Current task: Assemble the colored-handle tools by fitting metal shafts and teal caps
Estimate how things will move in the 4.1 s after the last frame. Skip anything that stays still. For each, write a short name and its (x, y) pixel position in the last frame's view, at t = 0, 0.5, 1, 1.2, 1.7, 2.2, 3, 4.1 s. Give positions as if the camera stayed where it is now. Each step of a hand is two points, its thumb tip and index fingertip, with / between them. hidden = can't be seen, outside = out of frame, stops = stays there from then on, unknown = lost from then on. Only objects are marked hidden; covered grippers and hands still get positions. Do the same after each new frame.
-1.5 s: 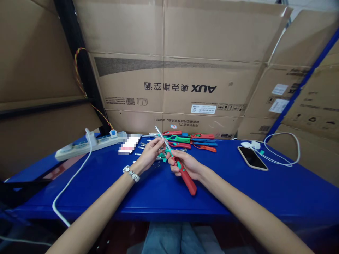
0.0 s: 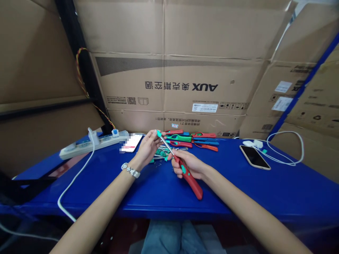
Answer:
red long-neck lighter: (185, 174) (184, 174) (184, 173) (187, 170) (180, 167) (177, 166) (167, 149) (170, 155)
small teal cap: (159, 133) (158, 133) (143, 134) (152, 145) hidden hidden hidden hidden
metal lighter shaft: (166, 144) (166, 145) (164, 143) (171, 140) (168, 137) (171, 136) (149, 128) hidden
left hand: (160, 131)/(160, 134) (160, 128)/(158, 137) (148, 131)/(146, 137) (156, 146)/(155, 147) (166, 143)/(167, 144) (176, 150)/(175, 151) (160, 135)/(155, 134) (168, 155)/(168, 156)
right hand: (170, 150)/(169, 158) (170, 151)/(168, 158) (172, 153)/(169, 158) (177, 149)/(173, 153) (175, 153)/(171, 148) (168, 156)/(168, 146) (168, 159)/(170, 149) (179, 172)/(183, 170)

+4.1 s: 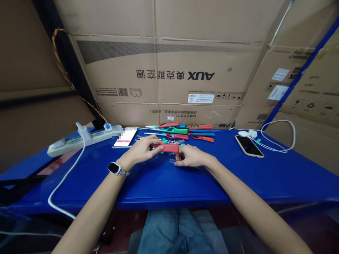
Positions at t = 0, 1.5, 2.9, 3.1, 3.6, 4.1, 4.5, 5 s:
red long-neck lighter: (165, 147) (160, 161) (158, 161) stops
small red-collared screwdriver: (175, 161) (178, 141) (172, 140) (176, 139) (178, 139) (175, 141) stops
metal lighter shaft: hidden (114, 166) (112, 169) (108, 178) stops
left hand: (163, 147)/(163, 148) (168, 163)/(167, 159) (170, 152)/(169, 149) (176, 131)/(177, 129) (182, 134)/(173, 135) (179, 133)/(175, 134) (178, 132)/(178, 135) (178, 133)/(180, 133)
right hand: (176, 163)/(179, 161) (174, 141)/(175, 140) (171, 137)/(171, 139) (174, 136)/(169, 139) (171, 139)/(176, 139) (171, 140)/(173, 136) (172, 140)/(170, 141) (172, 141)/(171, 142)

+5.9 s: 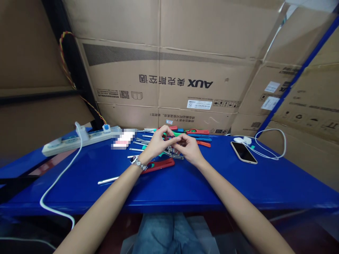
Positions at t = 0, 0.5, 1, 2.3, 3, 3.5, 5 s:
small red-collared screwdriver: (174, 144) (173, 144) (173, 144) (173, 143) (172, 144) (184, 160) hidden
metal lighter shaft: (109, 181) (109, 181) (109, 181) (109, 181) (109, 181) (109, 181) (116, 170)
left hand: (180, 137)/(174, 137) (181, 138)/(174, 139) (179, 137)/(174, 136) (175, 138)/(176, 137) (176, 138)/(171, 136) (170, 160)/(170, 161) (168, 164)/(170, 163)
right hand: (170, 143)/(175, 143) (169, 145)/(175, 144) (169, 145)/(174, 143) (170, 145)/(170, 145) (169, 145)/(170, 145) (178, 152)/(184, 156) (169, 167)/(170, 161)

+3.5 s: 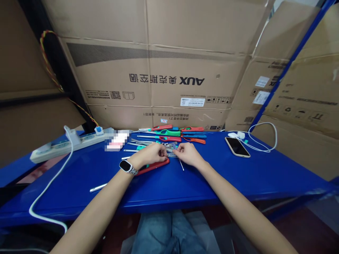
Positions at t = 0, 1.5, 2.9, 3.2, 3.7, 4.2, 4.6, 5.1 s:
red long-neck lighter: (149, 167) (149, 166) (149, 163) (149, 161) (153, 157) (153, 154) stops
small red-collared screwdriver: (179, 158) hidden (175, 162) (175, 164) (175, 163) (174, 165) (172, 161) (173, 162)
metal lighter shaft: (100, 187) (105, 173) (96, 188) (97, 190) (100, 193) (104, 189) (103, 182) (107, 174)
left hand: (165, 159)/(166, 160) (164, 163)/(165, 162) (163, 160)/(161, 158) (163, 155)/(160, 153) (168, 151)/(166, 145) (165, 147)/(165, 144) stops
right hand: (173, 151)/(179, 154) (165, 167)/(166, 161) (168, 159)/(167, 156) (167, 152)/(166, 153) (169, 149)/(168, 151) (168, 145)/(171, 148) (165, 145)/(168, 147) (167, 146)/(172, 147)

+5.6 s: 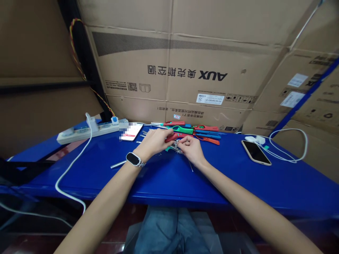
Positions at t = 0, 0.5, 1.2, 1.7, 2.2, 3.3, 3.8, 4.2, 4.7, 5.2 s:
red long-neck lighter: (165, 143) (154, 139) (178, 137) (180, 131) (180, 133) (171, 125) (176, 124) (180, 121) (196, 121) (235, 128)
small red-collared screwdriver: (189, 159) (180, 154) (189, 155) stops
metal lighter shaft: (119, 164) (117, 152) (141, 126) (157, 109) (157, 114) hidden hidden hidden hidden hidden
left hand: (173, 140)/(170, 139) (171, 137)/(172, 138) (173, 130)/(168, 130) (173, 123)/(174, 124) (176, 131)/(174, 127) (159, 122)/(161, 122) (169, 130)/(169, 128) (168, 131)/(167, 135) (183, 111)/(181, 118) (200, 116)/(202, 120)
right hand: (176, 144)/(179, 145) (167, 151)/(166, 152) (188, 128)/(188, 136) (182, 134)/(181, 138) (175, 141)/(177, 140) (179, 130)/(180, 136) (179, 129)/(183, 138) (183, 126)/(181, 131) (182, 133)/(180, 128) (208, 137)/(204, 129)

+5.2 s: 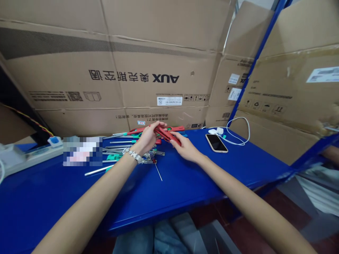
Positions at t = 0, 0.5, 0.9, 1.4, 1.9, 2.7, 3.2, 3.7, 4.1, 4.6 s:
red long-neck lighter: (168, 135) (173, 144) (170, 143) (166, 147) stops
red long-neck lighter with slotted handle: hidden hidden hidden (148, 140) (146, 143) (150, 175) (150, 176) (150, 173) (150, 174) (157, 168)
small teal cap: hidden hidden hidden hidden (129, 135) (132, 154) (120, 139) (118, 133) (107, 138) (113, 149)
left hand: (160, 121)/(163, 124) (163, 146)/(166, 146) (154, 143)/(155, 144) (134, 159)/(139, 154) (118, 139)/(122, 140) (128, 145)/(134, 147) (121, 139)/(123, 140) (118, 127)/(120, 135) (111, 132)/(106, 139) (120, 146)/(122, 148)
right hand: (170, 141)/(167, 133) (180, 146)/(176, 141) (174, 144)/(172, 138) (145, 143)/(145, 142) (142, 141)/(142, 144) (130, 154)/(132, 160) (129, 154)/(128, 164) (131, 154)/(130, 161) (129, 159)/(127, 166) (141, 150)/(138, 155)

